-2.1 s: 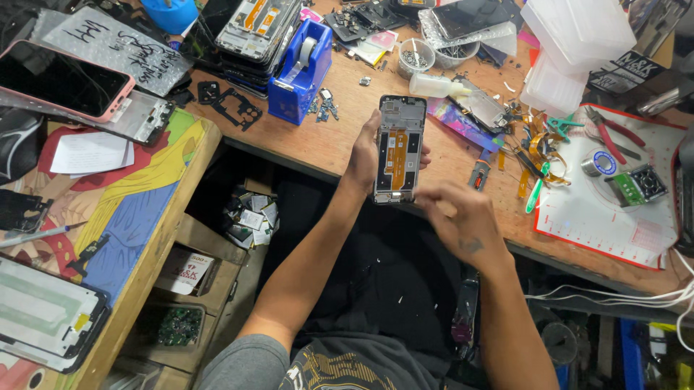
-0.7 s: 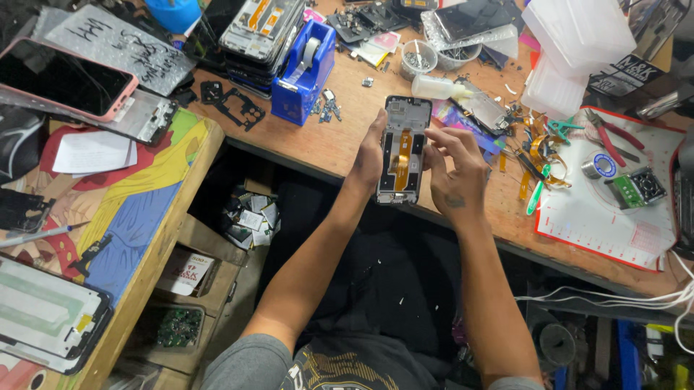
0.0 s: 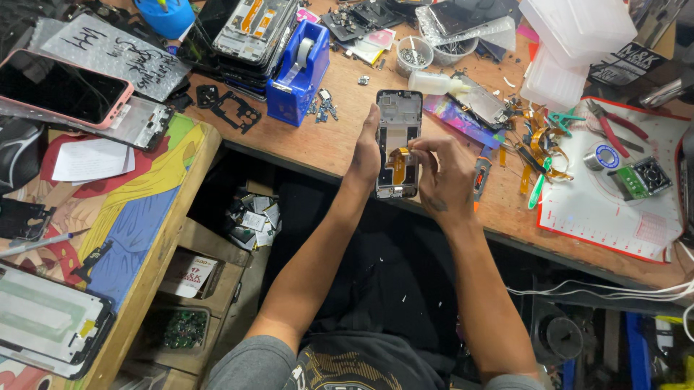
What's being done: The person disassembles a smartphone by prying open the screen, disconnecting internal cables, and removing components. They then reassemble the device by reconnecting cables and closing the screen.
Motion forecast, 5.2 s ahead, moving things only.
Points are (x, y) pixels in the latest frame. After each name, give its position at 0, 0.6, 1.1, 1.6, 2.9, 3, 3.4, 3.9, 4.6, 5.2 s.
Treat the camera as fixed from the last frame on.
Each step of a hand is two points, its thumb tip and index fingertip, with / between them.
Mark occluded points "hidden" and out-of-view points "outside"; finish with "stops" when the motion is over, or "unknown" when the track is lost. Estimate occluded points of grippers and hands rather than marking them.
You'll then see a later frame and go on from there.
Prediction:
orange flex cable: (399, 165) (423, 175) (413, 171) (423, 185) (410, 173) (411, 173) (447, 152) (507, 133) (519, 165) (519, 165)
right hand: (419, 147)/(423, 145) (439, 166)/(444, 169) (399, 181)/(401, 169) (409, 183)/(401, 178) (404, 184)/(402, 181) (406, 181)/(404, 177) (421, 163)/(419, 161) (493, 150)/(498, 147) (422, 173)/(428, 159) (375, 191)/(398, 162)

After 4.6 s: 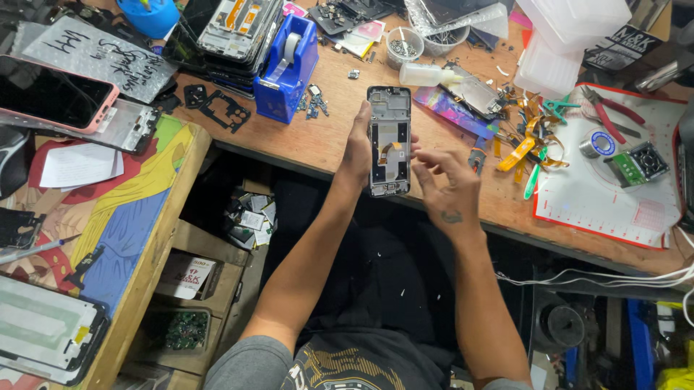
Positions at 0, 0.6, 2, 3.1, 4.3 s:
black smartphone with exposed frame: (389, 141) (386, 134) (381, 120) (405, 121) (394, 162)
gray and orange opener tool: (476, 165) (476, 165) (476, 165) (512, 175) (524, 188)
left hand: (360, 103)/(405, 112) (359, 105)/(396, 112) (381, 113)/(380, 97) (418, 139)/(399, 95) (429, 189)/(413, 138)
right hand: (415, 166)/(420, 152) (367, 186)/(390, 156) (414, 165)/(417, 167) (494, 182)/(504, 174) (467, 181)/(474, 161)

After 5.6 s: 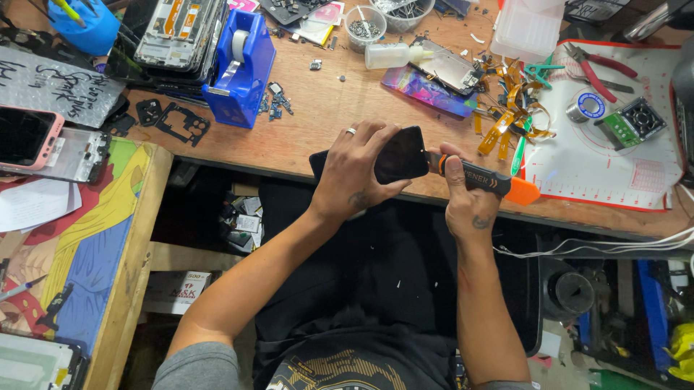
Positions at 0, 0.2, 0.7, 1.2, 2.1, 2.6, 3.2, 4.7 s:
black smartphone with exposed frame: (370, 159) (368, 160) (364, 158) (364, 158) (364, 162) (363, 160) (384, 152) (384, 152)
gray and orange opener tool: (484, 179) (479, 181) (470, 173) (478, 156) (477, 138) (477, 140) (498, 146) (504, 150)
small plastic squeeze bottle: (394, 55) (394, 55) (394, 55) (394, 55) (394, 55) (394, 55) (394, 55) (378, 162)
left hand: (405, 185)/(396, 126) (405, 181)/(393, 126) (400, 180)/(389, 123) (400, 178)/(388, 123) (400, 185)/(391, 129) (397, 185)/(392, 130) (424, 174)/(418, 112) (383, 144)/(376, 144)
right hand: (450, 159)/(443, 149) (444, 158)/(439, 149) (437, 150)/(434, 141) (444, 138)/(437, 136) (435, 136)/(429, 138) (434, 140)/(428, 141) (454, 136)/(450, 134) (462, 135)/(452, 136)

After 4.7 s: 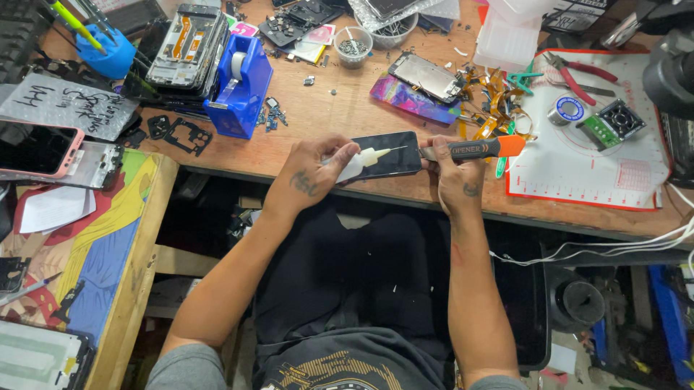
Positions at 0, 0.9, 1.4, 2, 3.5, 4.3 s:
black smartphone with exposed frame: (372, 157) (372, 157) (372, 157) (372, 157) (361, 161) (357, 166)
gray and orange opener tool: (475, 149) (472, 151) (470, 151) (469, 152) (461, 160) (458, 155)
small plastic squeeze bottle: (354, 164) (371, 159) (369, 151) (362, 143) (286, 93) (286, 93)
left hand: (356, 146)/(353, 148) (384, 141)/(374, 146) (382, 131)/(371, 135) (375, 122)/(365, 129) (384, 194)/(376, 132) (388, 203)/(375, 142)
right hand: (438, 138)/(430, 140) (436, 139)/(427, 141) (435, 140)/(427, 142) (433, 141)/(426, 143) (423, 147)/(417, 149) (420, 149)/(419, 140)

